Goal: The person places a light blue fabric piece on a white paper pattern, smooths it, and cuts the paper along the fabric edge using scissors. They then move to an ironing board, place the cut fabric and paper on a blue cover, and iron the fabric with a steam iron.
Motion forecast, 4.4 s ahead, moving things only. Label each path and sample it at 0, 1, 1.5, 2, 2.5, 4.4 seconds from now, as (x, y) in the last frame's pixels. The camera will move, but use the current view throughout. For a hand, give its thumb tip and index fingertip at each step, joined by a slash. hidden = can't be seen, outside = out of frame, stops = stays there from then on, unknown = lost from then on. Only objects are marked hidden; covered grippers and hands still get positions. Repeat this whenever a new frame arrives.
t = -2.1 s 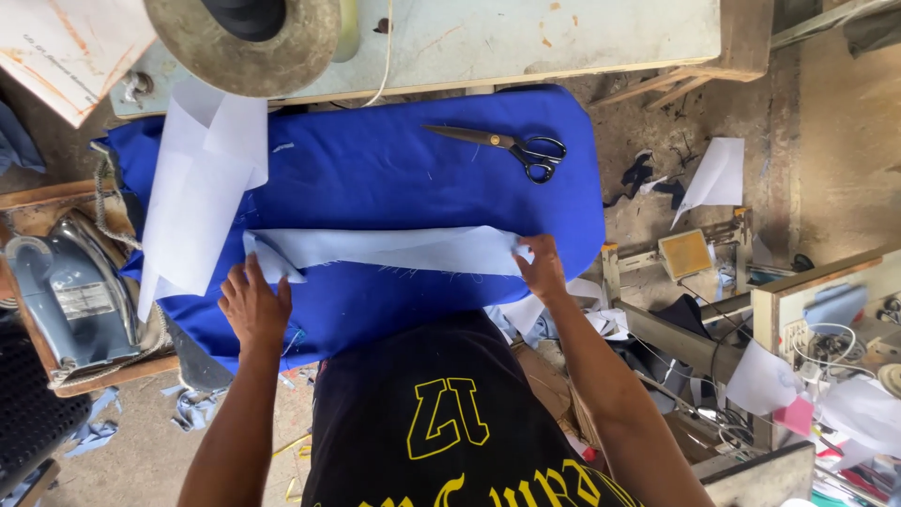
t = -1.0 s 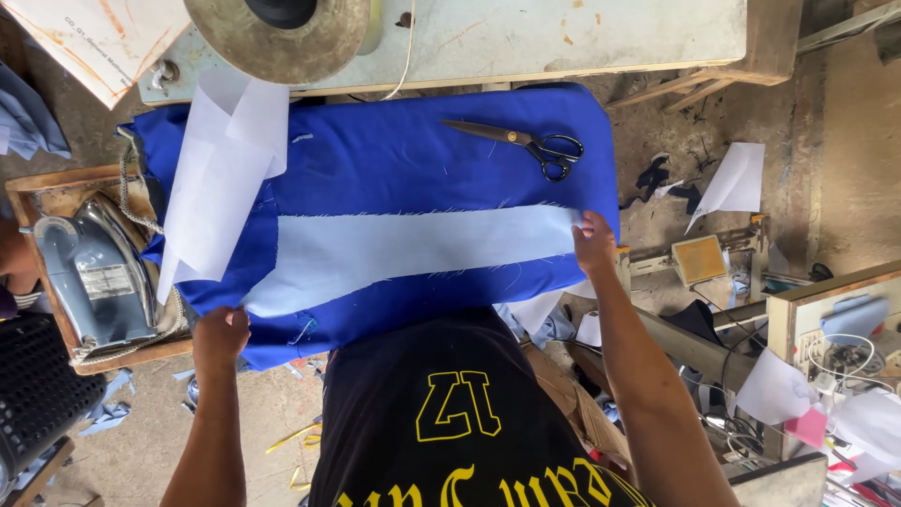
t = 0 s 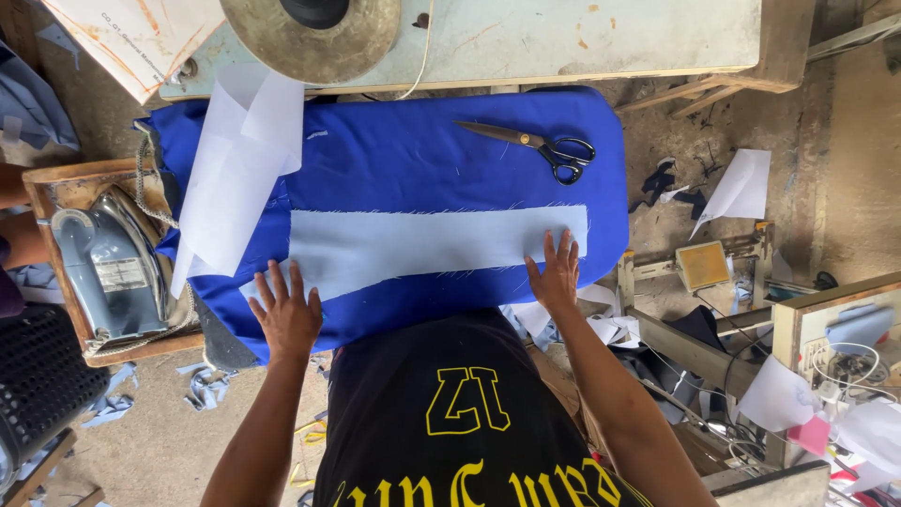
long white paper sheet: (237, 169) (237, 169) (237, 169) (232, 162) (371, 242) (339, 192)
left hand: (317, 290)/(296, 263) (358, 262)/(347, 230) (271, 274)/(253, 258) (203, 217)/(199, 235) (423, 340)/(417, 327) (135, 375)/(170, 361)
right hand: (526, 257)/(548, 233) (533, 231)/(562, 202) (536, 232)/(569, 202) (490, 247)/(512, 210) (481, 222)/(410, 221) (558, 280)/(578, 272)

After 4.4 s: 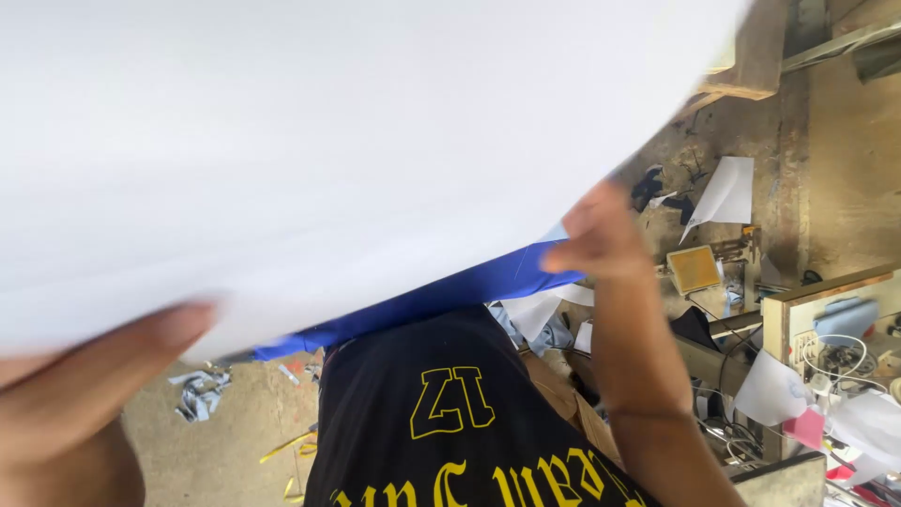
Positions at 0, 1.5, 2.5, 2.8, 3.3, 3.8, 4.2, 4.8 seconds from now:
long white paper sheet: (338, 162) (385, 246) (396, 248) (393, 238) (404, 243) (393, 235) (378, 232) (378, 232)
left hand: (150, 300)/(182, 291) (207, 210)/(193, 207) (247, 279)/(243, 282) (241, 265)/(242, 278) (258, 287)/(244, 286) (260, 278)/(250, 279) (282, 308)/(266, 308) (246, 300)/(233, 293)
right hand: (545, 254)/(564, 245) (554, 234)/(556, 228) (547, 244)/(549, 241) (545, 239)/(547, 240) (548, 241)/(551, 240) (437, 245)/(444, 212) (365, 279)/(356, 236) (365, 277)/(358, 234)

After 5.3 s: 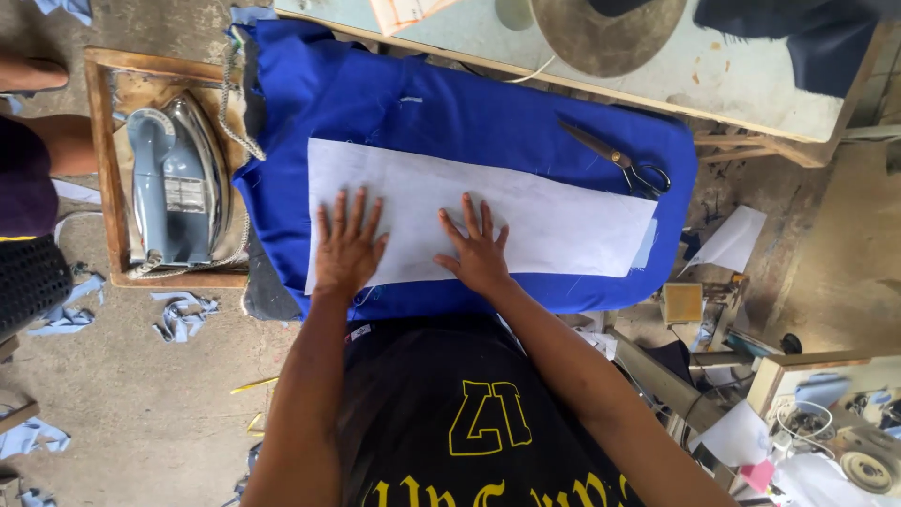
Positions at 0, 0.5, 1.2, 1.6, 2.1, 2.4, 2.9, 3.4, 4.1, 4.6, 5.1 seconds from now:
blue and chrome iron: (176, 187) (176, 187) (176, 187) (176, 187) (176, 187) (176, 187) (176, 187) (179, 183) (375, 253) (388, 218) (395, 228)
left hand: (388, 234)/(381, 199) (360, 243)/(345, 204) (348, 269)/(334, 234) (299, 268)/(273, 236) (190, 152)/(118, 112) (191, 138)/(138, 113) (186, 136)/(179, 98) (172, 141)/(165, 151) (392, 244)/(367, 216) (410, 198)/(375, 177) (413, 221)/(382, 191)

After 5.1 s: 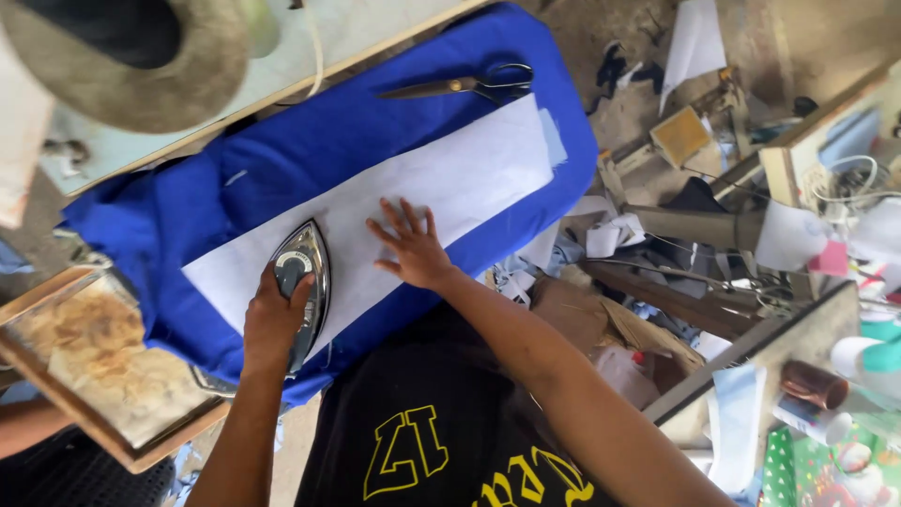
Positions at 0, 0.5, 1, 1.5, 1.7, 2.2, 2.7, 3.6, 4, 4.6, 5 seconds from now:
blue and chrome iron: (298, 292) (402, 224) (431, 209) (373, 249) (412, 221) (436, 200) (417, 227) stops
black-handled tailor scissors: (466, 85) (466, 85) (466, 85) (455, 91) (483, 76) (604, 148) (548, 273) (533, 265) (522, 257) (513, 245) (512, 242)
left hand: (308, 275)/(273, 265) (426, 217)/(392, 201) (442, 208)/(403, 196) (367, 246)/(331, 246) (412, 213)/(373, 211) (439, 189)/(400, 184) (416, 220)/(377, 214) stops
right hand: (376, 263)/(366, 221) (522, 172)/(553, 148) (536, 127)/(548, 95) (503, 105)/(480, 76) (532, 87)/(507, 56) (608, 197)/(609, 181) (550, 314)/(552, 310) (532, 302)/(536, 289) (526, 298)/(530, 281) (517, 286)/(518, 266) (517, 283)/(517, 267)

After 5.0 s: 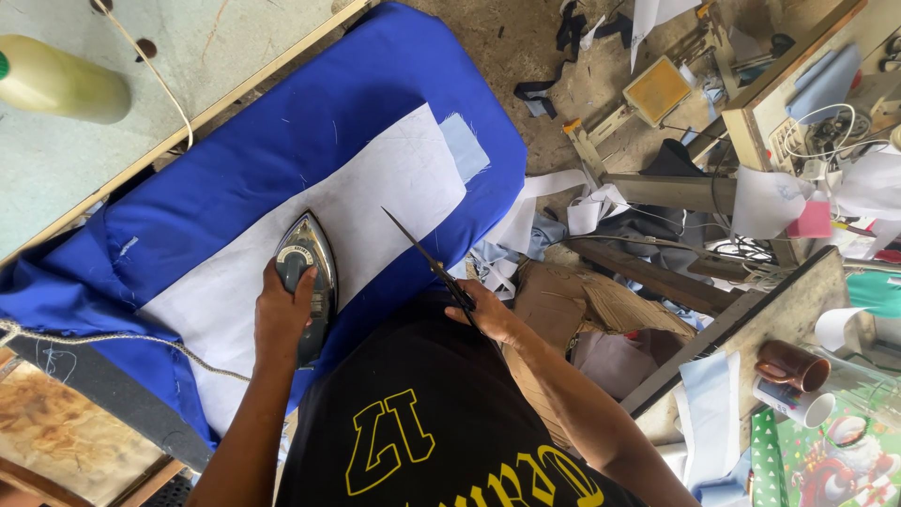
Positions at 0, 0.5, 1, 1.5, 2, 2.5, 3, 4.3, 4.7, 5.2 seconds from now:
blue and chrome iron: (306, 284) (305, 284) (304, 285) (305, 284) (305, 285) (304, 285) (327, 264) (314, 282) (343, 225) (333, 260)
black-handled tailor scissors: (436, 265) (437, 269) (437, 268) (422, 247) (413, 232) (414, 224) (473, 216) (472, 196) (515, 177) (517, 194)
small white paper offcut: hidden hidden hidden hidden hidden (406, 170) (471, 132) (487, 114) (524, 110) (541, 96)
left hand: (312, 267)/(280, 262) (313, 267)/(281, 262) (313, 266)/(282, 260) (313, 267)/(281, 262) (312, 268)/(281, 263) (310, 268)/(279, 263) (347, 248)/(311, 237) (325, 272)/(293, 265) (365, 202)/(330, 195) (353, 243)/(318, 235)
right hand: (446, 309)/(451, 286) (442, 308)/(450, 291) (444, 307)/(449, 296) (428, 281)/(434, 268) (418, 266)/(425, 254) (419, 262)/(425, 251) (470, 257)/(478, 248) (480, 235)/(485, 222) (507, 213)/(516, 208) (510, 232)/(525, 217)

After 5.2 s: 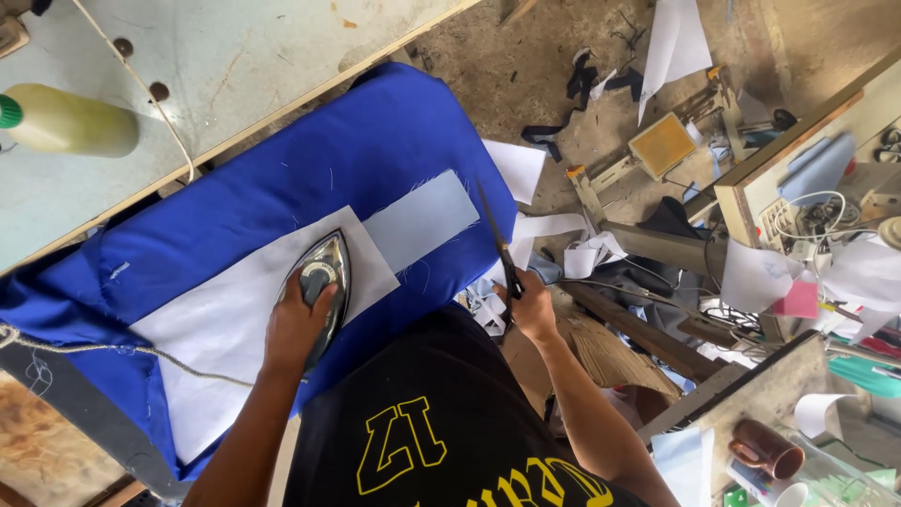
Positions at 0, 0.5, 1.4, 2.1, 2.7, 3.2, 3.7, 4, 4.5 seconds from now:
blue and chrome iron: (314, 299) (304, 310) (313, 321) (153, 420) (174, 372) (199, 349) (227, 335) (260, 324) (271, 309)
black-handled tailor scissors: (503, 251) (385, 174) (363, 151) stops
left hand: (334, 285)/(303, 271) (325, 298)/(294, 282) (364, 307)/(327, 291) (129, 396)/(120, 419) (163, 340)/(151, 358) (194, 313)/(179, 329) (233, 296)/(213, 306) (280, 293)/(255, 298) (286, 281)/(259, 287)
right hand: (493, 286)/(509, 271) (417, 203)/(405, 164) (398, 259)/(385, 239) (310, 299)/(300, 253) (310, 298)/(296, 253) (311, 296)/(299, 251) (344, 277)/(328, 236) (356, 268)/(341, 231) (370, 266)/(355, 232)

